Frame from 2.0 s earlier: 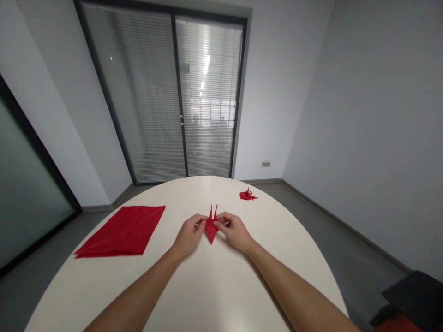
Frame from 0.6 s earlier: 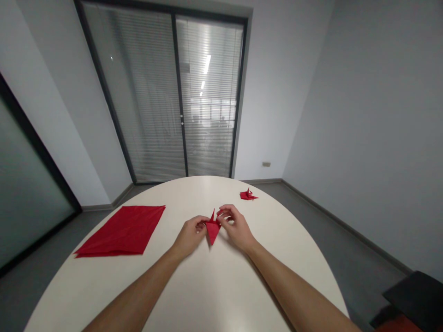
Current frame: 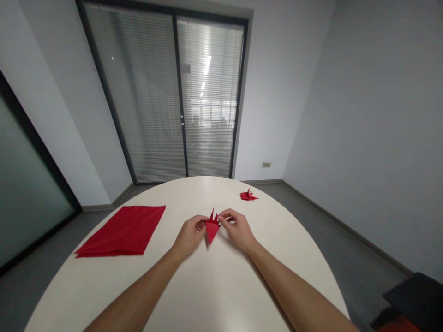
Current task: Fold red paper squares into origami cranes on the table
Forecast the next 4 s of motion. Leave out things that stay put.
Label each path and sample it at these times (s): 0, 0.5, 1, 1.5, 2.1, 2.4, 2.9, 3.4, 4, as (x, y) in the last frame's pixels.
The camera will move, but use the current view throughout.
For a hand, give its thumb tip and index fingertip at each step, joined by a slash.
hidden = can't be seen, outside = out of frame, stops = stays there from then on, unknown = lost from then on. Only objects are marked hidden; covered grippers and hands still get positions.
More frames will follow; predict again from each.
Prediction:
left hand: (208, 226)/(212, 221) (207, 225)/(211, 221) (207, 227)/(214, 223) (208, 227)/(215, 224) (208, 229)/(216, 225) (208, 228)/(216, 225) (208, 226)/(214, 222) (208, 224)/(212, 221) (206, 218)/(205, 214)
right hand: (219, 217)/(218, 218) (219, 217)/(217, 215) (219, 218)/(217, 216) (217, 221)/(214, 222) (219, 219)/(216, 217) (217, 221)/(213, 219) (217, 219)/(216, 216) (218, 217)/(218, 216) (215, 228)/(216, 212)

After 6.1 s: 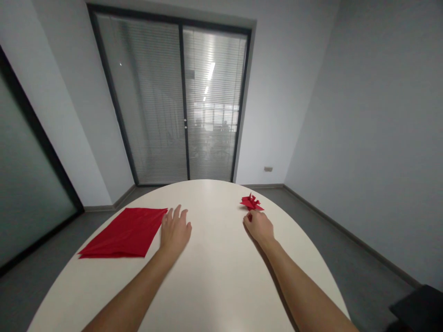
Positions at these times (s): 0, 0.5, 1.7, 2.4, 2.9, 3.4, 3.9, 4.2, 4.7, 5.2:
red paper square: (129, 232) (124, 232) (138, 207) (203, 248) (209, 253) (211, 243) (213, 243) (212, 242) (210, 237) (209, 235)
left hand: (187, 222)/(187, 212) (154, 219)/(152, 219) (153, 196)/(155, 198) (210, 238)/(207, 225) (207, 237)/(209, 224) (208, 234)/(206, 222) (211, 231)/(206, 219) (209, 229)/(206, 218) (209, 232)/(208, 220) (204, 227)/(199, 217)
right hand: (248, 217)/(248, 220) (245, 219)/(244, 222) (242, 221)/(242, 222) (238, 218)/(237, 218) (211, 233)/(212, 222) (211, 227)/(216, 215) (215, 225)/(221, 213) (215, 224)/(215, 215) (212, 228)/(216, 216) (204, 244)/(205, 224)

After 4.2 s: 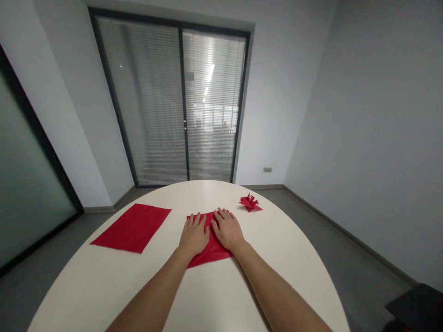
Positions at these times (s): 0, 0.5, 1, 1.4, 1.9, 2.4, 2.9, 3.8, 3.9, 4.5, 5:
red paper square: (210, 237) (209, 232) (207, 231) (207, 232) (212, 224) (213, 222) (212, 222) (213, 220) (214, 220) (214, 223) (215, 225)
left hand: (207, 226)/(204, 216) (208, 228)/(207, 218) (202, 224)/(198, 214) (201, 224)/(198, 215) (210, 230)/(212, 224) (207, 239)/(210, 235) (202, 241)/(209, 233) (199, 220)/(197, 228) (199, 219)/(198, 225) (195, 220)/(193, 211) (209, 231)/(208, 216)
right hand: (213, 221)/(214, 213) (210, 225)/(214, 214) (202, 239)/(204, 221) (205, 260)/(205, 226) (211, 247)/(211, 223) (215, 238)/(215, 224) (226, 240)/(221, 225) (230, 220)/(232, 226) (230, 218)/(232, 224) (232, 215)/(232, 219) (232, 216)/(232, 210)

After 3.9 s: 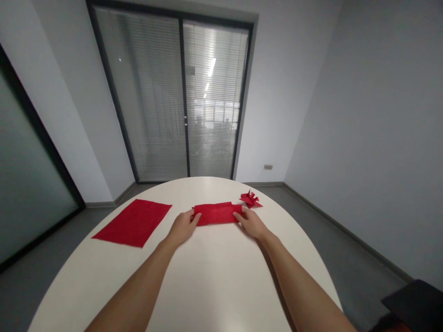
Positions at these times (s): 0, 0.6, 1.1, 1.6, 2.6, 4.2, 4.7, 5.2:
left hand: (201, 213)/(200, 219) (197, 215)/(194, 205) (211, 225)/(210, 210) (212, 225)/(212, 215) (217, 227)/(213, 215) (206, 218)/(209, 219) (206, 216)/(208, 215) (207, 219)/(205, 206)
right hand: (233, 212)/(235, 219) (234, 209)/(234, 214) (234, 211)/(234, 204) (219, 226)/(219, 215) (222, 227)/(225, 209) unknown

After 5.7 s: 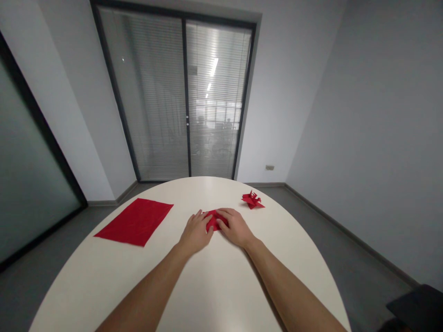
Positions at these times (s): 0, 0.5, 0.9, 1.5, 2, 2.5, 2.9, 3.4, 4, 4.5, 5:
left hand: (210, 226)/(213, 216) (208, 223)/(211, 222) (207, 223)/(211, 222) (209, 223)/(208, 216) (209, 222)/(208, 219) (203, 219)/(204, 220) (204, 221)/(207, 220) (204, 218)/(207, 216) (202, 219)/(205, 211) (202, 212)/(206, 209) (197, 211)/(200, 205)
right hand: (219, 220)/(214, 212) (225, 220)/(218, 218) (220, 225)/(213, 220) (215, 228)/(213, 222) (220, 220)/(219, 225) (222, 218)/(220, 220) (222, 217)/(219, 219) (223, 219)/(219, 215) (227, 220)/(220, 211) (224, 214)/(222, 215) (221, 216)/(221, 214)

